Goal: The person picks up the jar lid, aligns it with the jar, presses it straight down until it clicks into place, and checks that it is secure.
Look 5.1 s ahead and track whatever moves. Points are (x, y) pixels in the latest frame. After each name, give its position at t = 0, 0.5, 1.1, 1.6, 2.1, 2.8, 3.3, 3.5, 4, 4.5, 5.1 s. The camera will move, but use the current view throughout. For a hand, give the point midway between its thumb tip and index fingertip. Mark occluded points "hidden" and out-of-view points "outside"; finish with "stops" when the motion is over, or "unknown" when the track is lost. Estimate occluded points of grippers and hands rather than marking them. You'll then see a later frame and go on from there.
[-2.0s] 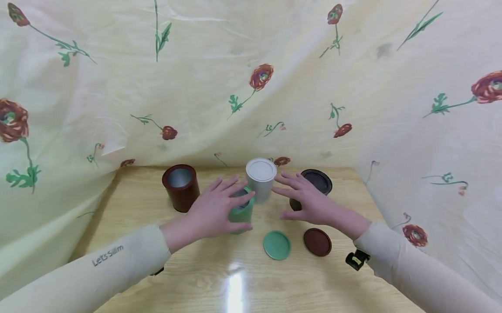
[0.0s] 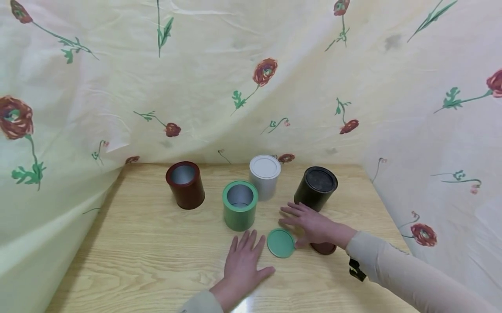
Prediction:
green round lid: (281, 243) (281, 243) (279, 248) (277, 252) (277, 254) (271, 259) (262, 256) (259, 251) (251, 225) (245, 202) (241, 186)
right hand: (296, 234) (296, 239) (294, 244) (291, 250) (289, 252) (285, 257) (278, 253) (275, 248) (269, 223) (263, 201) (259, 186)

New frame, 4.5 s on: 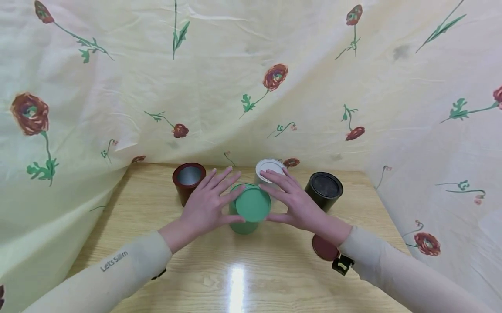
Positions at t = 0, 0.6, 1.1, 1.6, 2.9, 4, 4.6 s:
green round lid: (253, 204) (250, 188) (249, 186) (247, 192) (246, 198) stops
left hand: (252, 205) (249, 189) (248, 185) (247, 191) unknown
right hand: (270, 204) (266, 189) (265, 187) (263, 192) (262, 200) (262, 197) unknown

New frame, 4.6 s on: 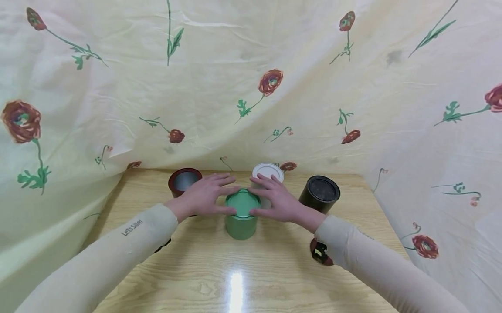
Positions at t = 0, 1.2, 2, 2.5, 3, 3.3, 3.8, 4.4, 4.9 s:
left hand: (246, 201) (247, 202) (250, 200) (264, 197) (294, 208) (305, 218) (321, 230) (322, 242) (320, 244)

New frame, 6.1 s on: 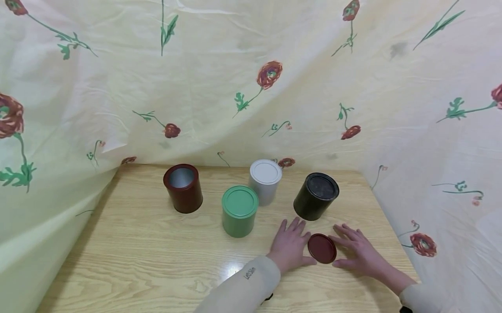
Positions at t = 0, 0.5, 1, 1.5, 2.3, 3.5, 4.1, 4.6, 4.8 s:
dark red round lid: (322, 249) (321, 249) (321, 252) (324, 248) (331, 227) (274, 182) (241, 176) (215, 171) (207, 171)
left hand: (321, 248) (323, 249) (323, 251) (326, 246) (329, 223) (273, 182) (240, 177) (212, 174) (204, 173)
right hand: (339, 251) (338, 252) (335, 254) (339, 251) (348, 228) (290, 185) (258, 179) (232, 173) (224, 172)

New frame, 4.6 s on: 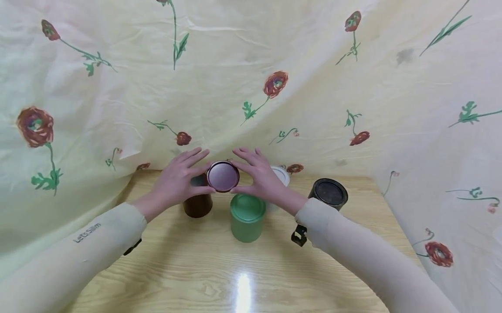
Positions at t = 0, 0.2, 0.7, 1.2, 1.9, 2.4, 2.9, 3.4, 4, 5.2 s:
dark red round lid: (223, 177) (215, 176) (204, 176) (195, 174) (189, 170) (189, 174) (190, 177) stops
left hand: (221, 179) (213, 178) (201, 178) (193, 176) (188, 172) (186, 176) (187, 179) (190, 176) stops
right hand: (239, 178) (232, 177) (219, 176) (211, 174) (204, 171) (203, 174) (203, 177) stops

